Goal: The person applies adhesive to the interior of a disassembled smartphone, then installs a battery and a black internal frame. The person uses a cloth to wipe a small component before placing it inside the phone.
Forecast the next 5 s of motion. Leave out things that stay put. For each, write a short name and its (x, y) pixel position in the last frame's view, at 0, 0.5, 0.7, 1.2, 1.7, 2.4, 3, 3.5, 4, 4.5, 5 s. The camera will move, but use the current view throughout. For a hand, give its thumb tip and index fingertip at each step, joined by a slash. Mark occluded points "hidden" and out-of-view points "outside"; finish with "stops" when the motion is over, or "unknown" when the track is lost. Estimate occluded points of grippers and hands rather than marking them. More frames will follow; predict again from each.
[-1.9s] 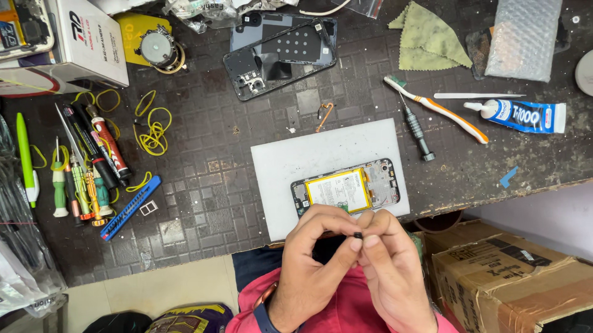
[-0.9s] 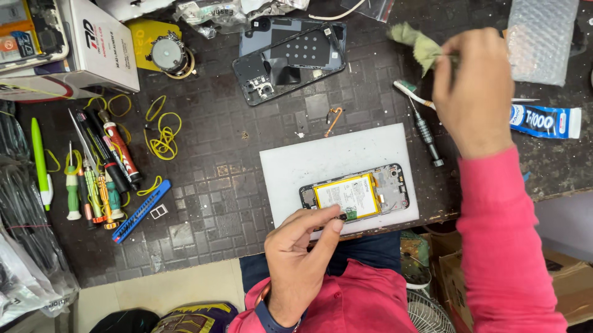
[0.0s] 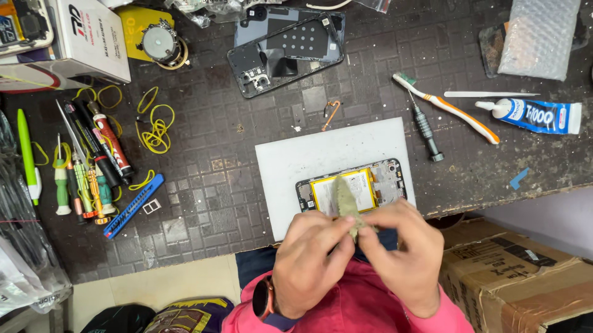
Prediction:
green cleaning cloth: (347, 205) (346, 204) (347, 202) (350, 215) (355, 215) (357, 215) (351, 224) (365, 220) (392, 213) (365, 236) hidden
left hand: (349, 232)/(348, 214) (348, 228)/(336, 212) (349, 229)/(331, 203) (354, 237)/(347, 226) (363, 245)/(353, 238) (351, 233)/(327, 205) (351, 244)/(327, 212) (356, 240)/(331, 207) (358, 248)/(331, 211) (360, 252)/(334, 214) (349, 247)/(327, 221)
right hand: (361, 223)/(368, 215) (361, 218)/(368, 210) (357, 222)/(365, 215) (368, 223)/(372, 217) (372, 220)/(367, 217) (374, 231)/(370, 220) (366, 231)/(363, 225) (383, 233)/(380, 226) (395, 218)/(413, 216) (382, 241)/(381, 232) (485, 159)/(536, 120)

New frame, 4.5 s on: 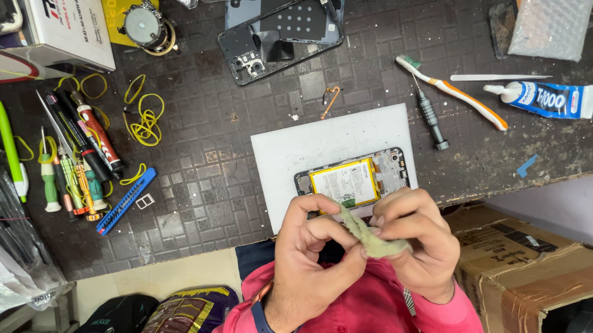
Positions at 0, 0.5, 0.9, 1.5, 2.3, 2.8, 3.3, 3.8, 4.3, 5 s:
small black camera module: (363, 241) (360, 241) (375, 251) (393, 254) (390, 253) (402, 219) (411, 192) stops
left hand: (363, 250)/(336, 210) (352, 244)/(328, 218) (364, 256)/(345, 225) (377, 264)/(372, 236) (378, 258)/(371, 254) (388, 261)/(385, 255) (392, 231)/(392, 220) (396, 218)/(400, 190) stops
right hand: (387, 240)/(386, 229) (502, 154)/(561, 110) (382, 263)/(401, 233) (397, 262)/(419, 238) (388, 252)/(409, 244) (396, 241)/(409, 232) (418, 199)/(419, 182) (414, 200)/(417, 181) (414, 202)/(414, 189) (417, 201)/(422, 190)

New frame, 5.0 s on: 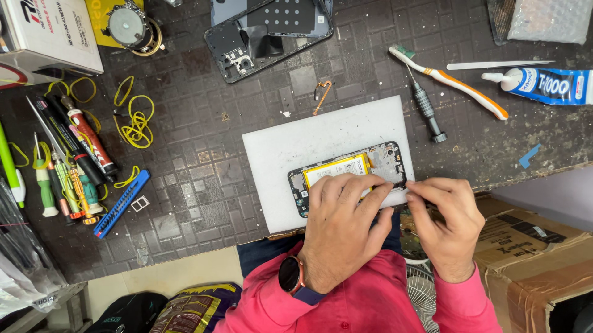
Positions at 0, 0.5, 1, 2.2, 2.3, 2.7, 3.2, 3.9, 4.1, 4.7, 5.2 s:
left hand: (389, 213)/(387, 186) (395, 209)/(399, 183) (396, 211)/(395, 182) (390, 212)/(396, 179) (388, 214)/(395, 182) (386, 211)/(392, 179) (388, 210)/(394, 178) (386, 209)/(392, 181) (388, 211)/(392, 182) (346, 202)/(336, 173) (260, 114)/(253, 88)
right hand: (410, 194)/(414, 183) (408, 205)/(408, 186) (411, 204)/(410, 184) (401, 221)/(410, 186) (401, 221)/(410, 186) (399, 220)/(408, 186) (400, 219)/(408, 187) (399, 214)/(406, 185) (399, 212)/(408, 184) (407, 213)/(425, 178) (410, 213)/(423, 176)

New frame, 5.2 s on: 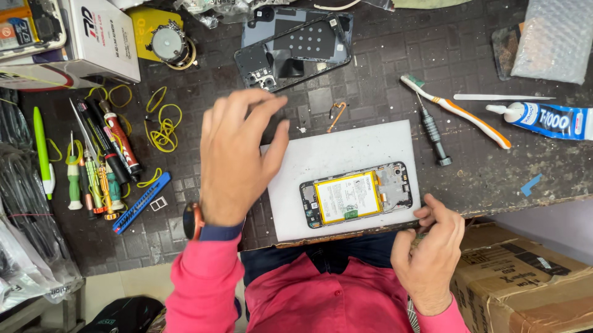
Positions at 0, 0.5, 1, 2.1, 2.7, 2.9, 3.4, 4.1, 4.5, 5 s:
black phone internal frame: (293, 56) (293, 53) (264, 40) (126, 46) (291, 66) stops
tiny dark phone component: hidden hidden hidden hidden hidden hidden hidden (204, 73) (287, 166) (387, 267)
left hand: (283, 127)/(280, 103) (288, 86)/(284, 81) (235, 75)/(231, 67) (155, 97)/(151, 93) (241, 83)/(221, 66) (206, 83)/(189, 76) (210, 71)/(197, 65) (204, 75)/(199, 73) (282, 174)/(280, 162) (380, 277)/(379, 262)
right hand: (416, 231)/(430, 196) (417, 233)/(429, 196) (418, 233)/(427, 196) (417, 233)/(426, 195) (418, 234)/(425, 200) (418, 234)/(426, 203) (415, 231)/(423, 199) (416, 232)/(424, 200) (439, 231)/(461, 217) (384, 268)/(397, 254)

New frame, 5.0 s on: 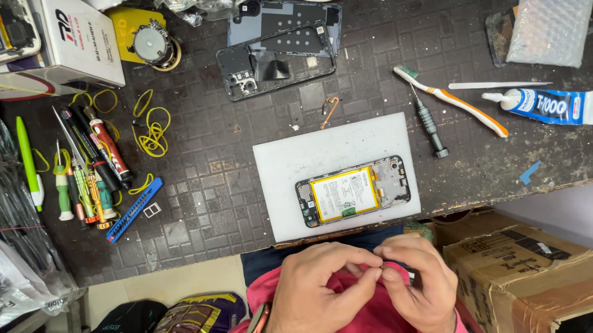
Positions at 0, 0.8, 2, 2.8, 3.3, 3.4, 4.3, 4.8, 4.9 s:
tiny dark phone component: (383, 263) (388, 266) (383, 177) (379, 172) (379, 171) (379, 171) hidden hidden hidden
left hand: (375, 273)/(374, 258) (381, 274)/(379, 259) (275, 191)/(298, 202) (278, 191)/(300, 203) (279, 191)/(300, 203) (279, 191)/(300, 203) (278, 192)/(299, 203) (341, 218)/(316, 199) (349, 221)/(325, 199)
right hand: (380, 263)/(392, 248) (384, 265)/(397, 258) (387, 182)/(392, 171) (387, 178)/(384, 166) (386, 178)/(384, 164) (386, 178)/(384, 164) (457, 148)/(456, 145) stops

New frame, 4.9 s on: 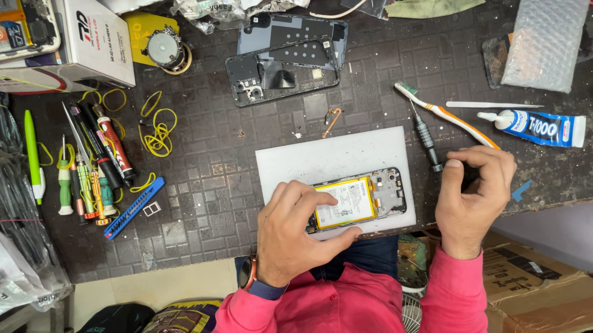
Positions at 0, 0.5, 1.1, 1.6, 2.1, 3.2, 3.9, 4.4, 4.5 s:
copper flex cable: (333, 122) (333, 122) (333, 122) (333, 122) (333, 122) (332, 111) (332, 114) (352, 114) (384, 166)
left hand: (351, 229)/(329, 207) (343, 211)/(327, 204) (320, 205)/(308, 205) (302, 201)/(290, 204) (300, 201)/(287, 204) (329, 122)/(320, 124) (327, 115)/(319, 117) (342, 125)/(337, 126) (371, 166)/(367, 162)
right hand: (456, 162)/(451, 162) (454, 160)/(452, 162) (455, 163)/(452, 162) (457, 163)/(454, 162) (457, 158)/(455, 160) (461, 158)/(459, 159) (460, 158)/(458, 159) (452, 175)/(464, 165) (430, 190)/(455, 171)

